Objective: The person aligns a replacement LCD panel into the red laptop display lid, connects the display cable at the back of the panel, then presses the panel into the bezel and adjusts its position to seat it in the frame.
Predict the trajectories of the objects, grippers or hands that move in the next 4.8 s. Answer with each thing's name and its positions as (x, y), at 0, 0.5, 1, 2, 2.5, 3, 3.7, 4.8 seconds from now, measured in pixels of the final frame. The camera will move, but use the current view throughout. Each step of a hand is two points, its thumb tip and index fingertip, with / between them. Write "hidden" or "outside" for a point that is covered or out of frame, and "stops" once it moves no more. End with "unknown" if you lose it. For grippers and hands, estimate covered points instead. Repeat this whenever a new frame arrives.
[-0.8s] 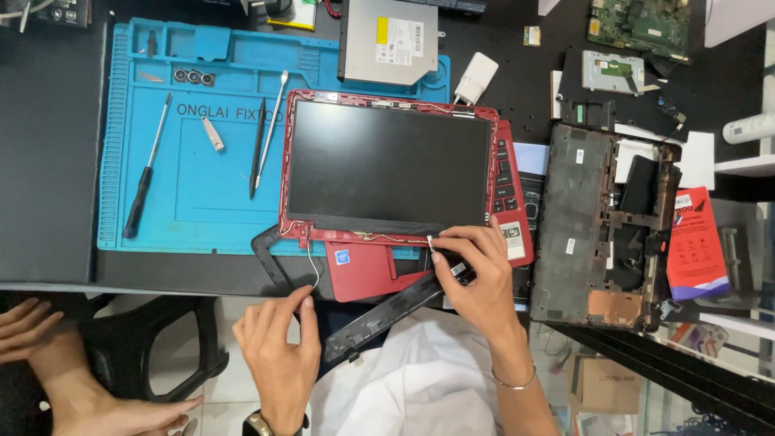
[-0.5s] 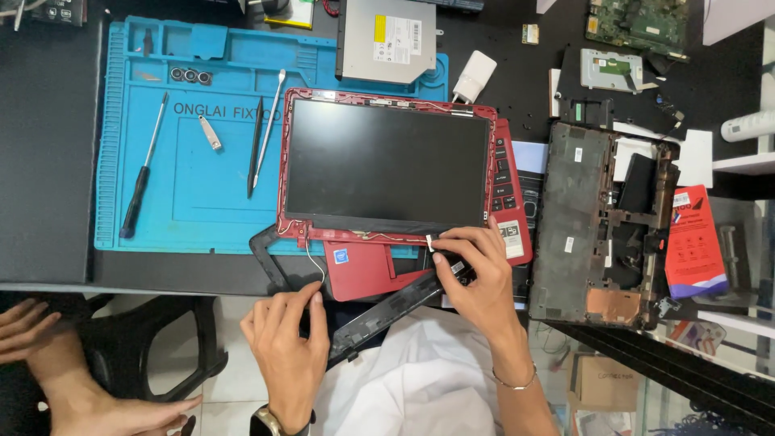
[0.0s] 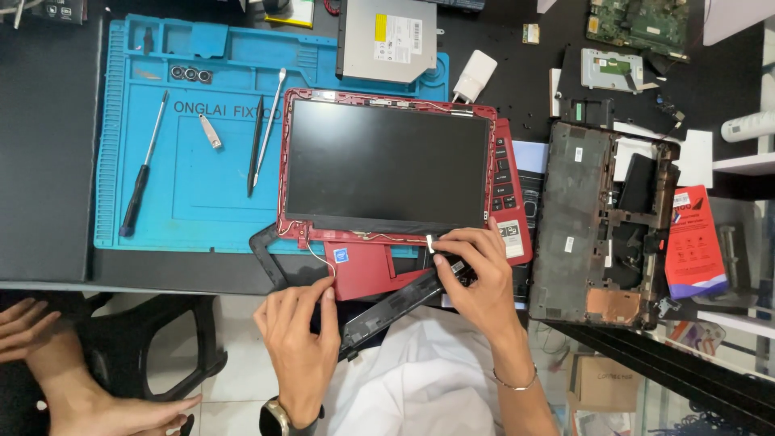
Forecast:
left hand: (330, 292)/(328, 279) (348, 284)/(342, 267) (368, 272)/(361, 251) (375, 270)/(372, 238) (371, 269)/(371, 238) (367, 269)/(368, 239) (339, 226)/(301, 194) (339, 220)/(299, 183)
right hand: (439, 257)/(438, 245) (439, 258)/(438, 246) (439, 259)/(437, 246) (441, 262)/(440, 247) (447, 272)/(441, 262) (445, 279)/(439, 269) (475, 257)/(477, 242) (478, 274)/(479, 264)

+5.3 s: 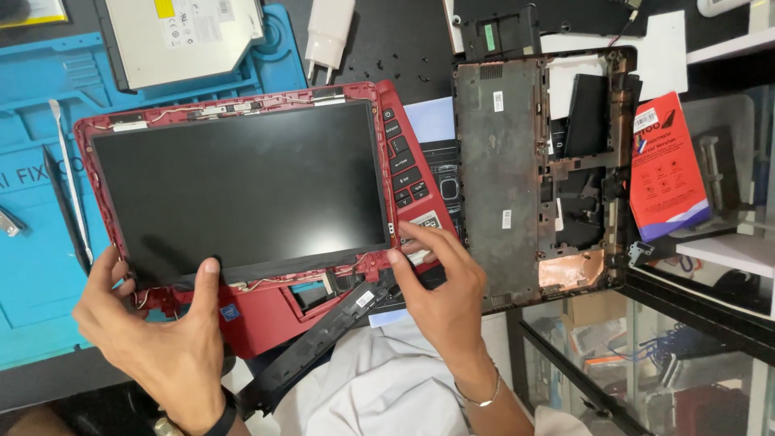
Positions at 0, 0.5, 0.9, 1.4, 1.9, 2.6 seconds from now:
red laptop lid with LCD panel: (240, 194) (235, 191) (230, 198) (244, 196) (237, 202) (257, 190)
left hand: (214, 272)/(119, 256) (216, 268)/(125, 256) (173, 274)/(92, 258) (163, 272)/(105, 258) (127, 286)/(109, 282) (143, 261)/(127, 250)
right hand: (394, 251)/(403, 223) (388, 239)/(399, 217) (385, 235)/(401, 231) (387, 235)/(401, 218) (402, 232)/(413, 218) (395, 197)/(391, 158)

